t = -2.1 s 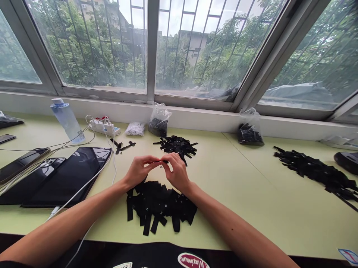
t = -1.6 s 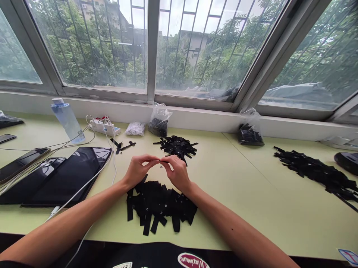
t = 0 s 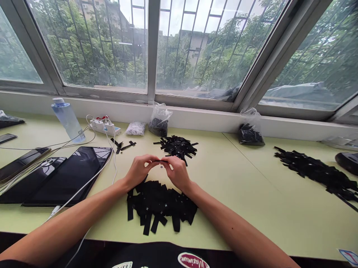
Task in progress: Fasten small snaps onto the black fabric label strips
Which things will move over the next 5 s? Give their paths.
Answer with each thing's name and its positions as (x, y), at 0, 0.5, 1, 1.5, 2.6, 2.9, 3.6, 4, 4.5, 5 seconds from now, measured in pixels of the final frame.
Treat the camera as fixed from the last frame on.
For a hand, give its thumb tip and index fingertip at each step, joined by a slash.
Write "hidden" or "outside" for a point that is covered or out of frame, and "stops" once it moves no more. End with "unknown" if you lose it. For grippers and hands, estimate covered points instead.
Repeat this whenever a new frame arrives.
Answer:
black fabric label strip: (160, 161) (160, 161) (160, 160) (160, 160) (159, 161) (158, 159) (159, 160) (163, 171) stops
left hand: (160, 162)/(161, 161) (157, 161)/(160, 162) (158, 162)/(161, 163) (158, 161)/(159, 162) (157, 163)/(160, 161) (156, 161)/(158, 159) (155, 159)/(157, 158) (159, 168)/(162, 170) stops
right hand: (162, 162)/(159, 162) (161, 163)/(159, 163) (161, 163)/(158, 162) (163, 163)/(159, 162) (164, 167)/(158, 165) (163, 165)/(156, 161) (163, 168)/(161, 169) (165, 166)/(163, 169) stops

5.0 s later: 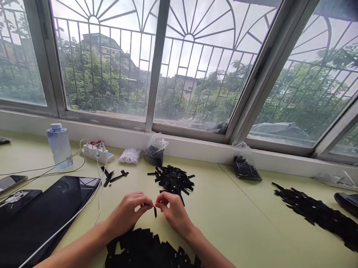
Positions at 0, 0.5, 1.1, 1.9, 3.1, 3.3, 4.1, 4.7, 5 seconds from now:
black fabric label strip: (155, 210) (154, 208) (154, 205) (149, 203) (151, 205) (152, 207) (155, 203) hidden hidden
left hand: (151, 206)/(154, 209) (152, 206)/(153, 210) (152, 206)/(154, 206) (147, 207)/(151, 202) (148, 206)/(155, 204) (147, 207)/(154, 208) (151, 204)/(154, 205) (149, 201)/(152, 200) (149, 201)/(153, 200)
right hand: (157, 204)/(157, 207) (152, 202)/(157, 204) (153, 201)/(155, 200) (153, 205)/(150, 203) (155, 206)/(153, 204) (156, 206)/(152, 204) (164, 206)/(153, 203) (167, 222)/(169, 225) (169, 247)/(180, 248)

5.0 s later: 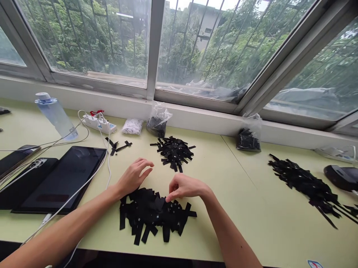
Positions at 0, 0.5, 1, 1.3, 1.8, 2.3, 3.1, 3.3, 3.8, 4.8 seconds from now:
black fabric label strip: (166, 203) (166, 187) (163, 187) (163, 183) (160, 172) (155, 176) (154, 171) stops
left hand: (151, 169)/(154, 169) (151, 171)/(155, 170) (155, 179)/(161, 177) (160, 189)/(164, 185) (157, 179)/(158, 177) (155, 177)/(157, 179) (154, 174)/(153, 176) stops
right hand: (166, 201)/(175, 201) (169, 185)/(169, 187) (165, 185)/(168, 188) (166, 183)/(166, 186) (163, 171)/(163, 176) (156, 176)/(154, 178) (159, 175)/(153, 174) (158, 175)/(153, 176) (157, 176)/(153, 175) (157, 175)/(156, 180)

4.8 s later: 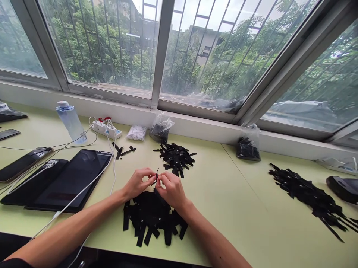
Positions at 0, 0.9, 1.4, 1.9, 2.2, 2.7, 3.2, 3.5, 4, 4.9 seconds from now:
black fabric label strip: (155, 182) (155, 185) (157, 192) stops
right hand: (160, 179)/(159, 184) (158, 181)/(158, 187) (162, 179)/(162, 183) (165, 180)/(163, 182) (164, 179)/(163, 181) (161, 180)/(160, 183) (162, 177)/(161, 180) (162, 178)/(158, 178) (160, 180)/(155, 174) (157, 178)/(158, 169)

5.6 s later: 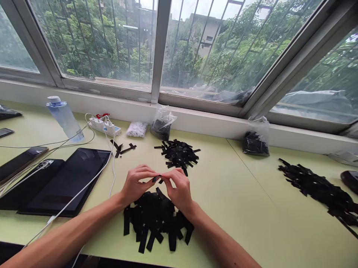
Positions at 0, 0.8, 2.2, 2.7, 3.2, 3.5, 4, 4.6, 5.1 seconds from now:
black fabric label strip: (158, 178) (157, 183) (163, 178) (160, 178) (157, 177) (157, 178) (157, 178) (160, 177) (168, 170)
right hand: (164, 176)/(161, 178) (164, 185)/(158, 183) (173, 176)/(166, 176) (171, 177)/(164, 176) (163, 180)/(159, 178) (163, 180)/(160, 178) (164, 179)/(160, 178) (163, 178)/(159, 178) (174, 172)/(172, 172)

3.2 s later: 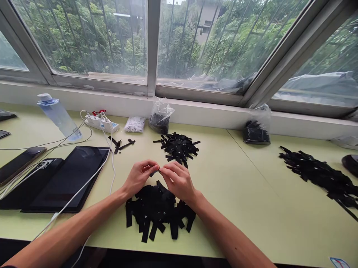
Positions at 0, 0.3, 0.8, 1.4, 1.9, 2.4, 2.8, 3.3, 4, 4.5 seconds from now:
black fabric label strip: (157, 170) (157, 172) (157, 171) (160, 170) (168, 164) (188, 150) hidden hidden hidden hidden
black fabric label strip: (160, 185) (160, 185) (160, 185) (160, 185) (160, 185) (160, 185) (160, 185) (160, 185) (161, 164) (154, 162)
right hand: (163, 173)/(158, 171) (163, 173)/(159, 172) (164, 172)/(160, 172) (163, 171)/(158, 171) (174, 164)/(171, 164) (188, 152)/(186, 150) (173, 179)/(174, 179) (171, 197)/(173, 196) (162, 170)/(163, 169) (165, 170)/(160, 172)

